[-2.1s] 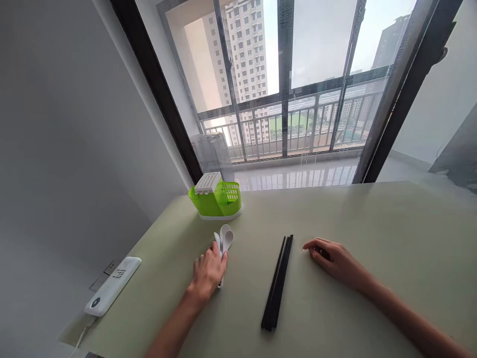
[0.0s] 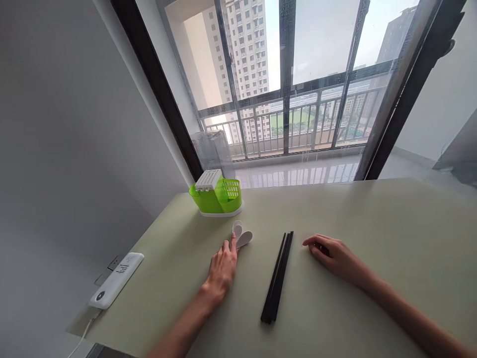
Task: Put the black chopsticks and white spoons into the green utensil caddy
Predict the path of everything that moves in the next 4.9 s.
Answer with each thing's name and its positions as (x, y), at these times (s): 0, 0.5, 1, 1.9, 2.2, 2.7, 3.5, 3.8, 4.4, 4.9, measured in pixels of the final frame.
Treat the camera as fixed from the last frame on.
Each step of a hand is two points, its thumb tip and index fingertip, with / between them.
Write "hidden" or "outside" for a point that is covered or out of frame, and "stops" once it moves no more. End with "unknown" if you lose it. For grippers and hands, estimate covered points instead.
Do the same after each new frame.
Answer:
green utensil caddy: (217, 196) (217, 196) (217, 196) (217, 196) (217, 196) (217, 196) (221, 194) (234, 193) (292, 198) (302, 200)
long white spoon: (241, 243) (284, 239) (323, 243) (321, 252) (321, 258) (327, 268) (349, 297) stops
left hand: (235, 250)/(235, 236) (281, 246)/(278, 230) (316, 257)/(315, 235) (309, 274)/(315, 247) (319, 287)/(316, 253) (342, 278)/(320, 260) (211, 182)/(210, 175) (228, 180)/(227, 174) (306, 179)/(298, 174) (288, 196)/(288, 188)
right hand: (310, 247)/(304, 249) (312, 241)/(304, 222) (322, 225)/(312, 217) (318, 230)/(313, 235) (314, 235)/(313, 242) (310, 239)/(310, 244) (310, 240)/(308, 240) (322, 226)/(319, 229) (331, 222)/(327, 223) (336, 222)/(333, 206)

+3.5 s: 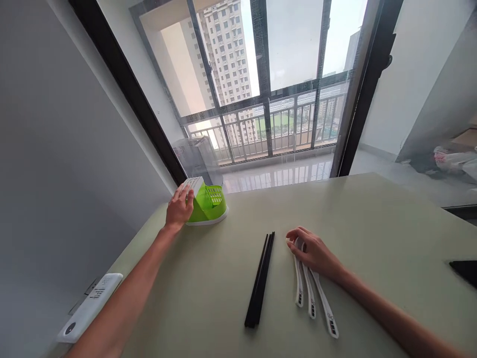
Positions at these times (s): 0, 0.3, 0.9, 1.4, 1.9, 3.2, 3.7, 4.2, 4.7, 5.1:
green utensil caddy: (204, 203) (217, 202) (271, 202) (281, 203) stops
pair of black chopsticks: (257, 279) (257, 279) (257, 279) (257, 279) (258, 277) (231, 269) (235, 246) (274, 235) (278, 245) (294, 198)
left hand: (192, 192)/(191, 185) (208, 190)/(207, 184) (278, 184)/(273, 179) (263, 202)/(264, 194) (265, 255)/(257, 263) (235, 262)/(236, 263) (233, 250)/(239, 249) (278, 239)/(279, 237) (280, 254)/(281, 252) (251, 238)/(254, 237)
right hand: (289, 241)/(288, 241) (299, 227)/(297, 230) (306, 222)/(305, 223) (311, 221)/(307, 206) (310, 223)/(304, 208) (315, 224)/(325, 210) (339, 248)/(342, 237) (279, 230)/(274, 214) (274, 236)/(278, 243) (301, 179)/(300, 192)

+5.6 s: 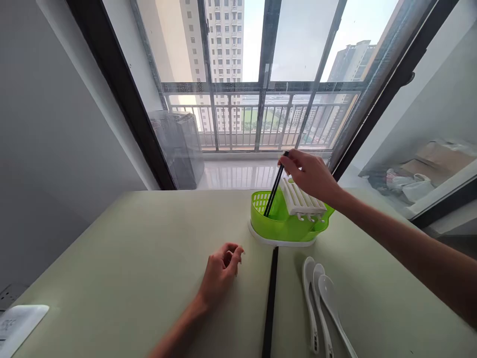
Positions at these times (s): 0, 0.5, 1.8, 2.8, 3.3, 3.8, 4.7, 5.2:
pair of black chopsticks: (270, 302) (270, 302) (254, 278) (245, 255) (260, 264) (256, 260) (260, 261) (256, 255)
left hand: (244, 248)/(244, 257) (246, 250)/(246, 259) (254, 279)/(248, 281) (238, 265)/(242, 270) unknown
right hand: (281, 159)/(285, 171) (296, 158)/(297, 152) (333, 272)/(318, 266) (288, 274)/(294, 282) (261, 263)/(253, 270) (262, 256)/(269, 273) (267, 255)/(268, 266) (264, 246)/(268, 261)

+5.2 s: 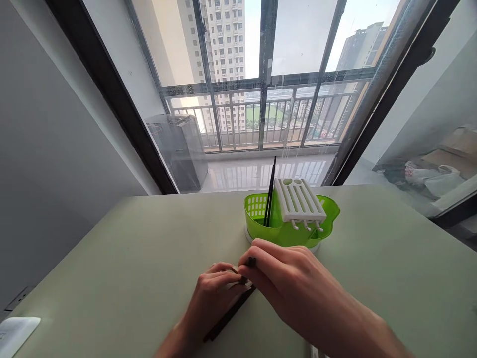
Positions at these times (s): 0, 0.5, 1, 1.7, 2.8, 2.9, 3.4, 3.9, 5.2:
pair of black chopsticks: (248, 268) (247, 271) (296, 201) (266, 195) (270, 191) stops
pair of black chopsticks: (237, 306) (237, 306) (237, 306) (237, 306) (242, 282) (241, 281) (246, 272) (242, 278) (259, 239)
right hand: (245, 267)/(251, 284) (247, 264)/(247, 271) (330, 160)/(335, 189) (260, 170)/(267, 179) outside/(373, 356) outside/(372, 349) (309, 343)/(303, 347) (242, 276)/(243, 289) (282, 202)/(274, 210)

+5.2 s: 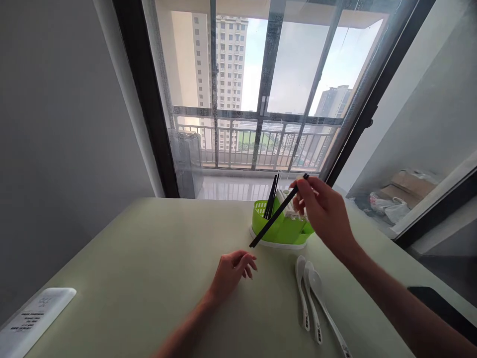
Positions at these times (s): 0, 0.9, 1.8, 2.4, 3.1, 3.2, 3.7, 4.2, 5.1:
long white spoon: (326, 311) (326, 311) (331, 310) (337, 295) (313, 248) (284, 215) (285, 208) (285, 213) (293, 215)
pair of black chopsticks: (279, 211) (270, 193) stops
left hand: (252, 254)/(256, 262) (250, 249)/(256, 264) (254, 248)/(257, 261) (286, 274)/(281, 273) (275, 231)/(275, 238) (253, 207)/(253, 214) (282, 204)/(271, 202) (284, 215)/(275, 213) (314, 267)/(312, 251)
right hand: (298, 182)/(290, 191) (273, 177)/(275, 173) (331, 312)/(339, 322) (349, 331)/(353, 347) (367, 333)/(357, 319) (364, 329)/(357, 318) (366, 331)/(352, 321) (367, 330)/(352, 323) (368, 330)/(354, 326)

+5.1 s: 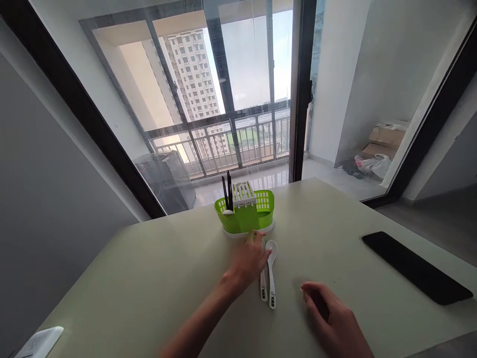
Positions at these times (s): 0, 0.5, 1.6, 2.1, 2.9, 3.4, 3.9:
short white spoon: (271, 273) (271, 280) (198, 230) (207, 191) (211, 206) (219, 215) (220, 213)
left hand: (269, 251)/(268, 237) (278, 261)/(277, 250) (179, 205)/(182, 205) (189, 188)/(183, 190) (204, 209)/(202, 209) (216, 217)/(216, 211) (236, 244)/(234, 243)

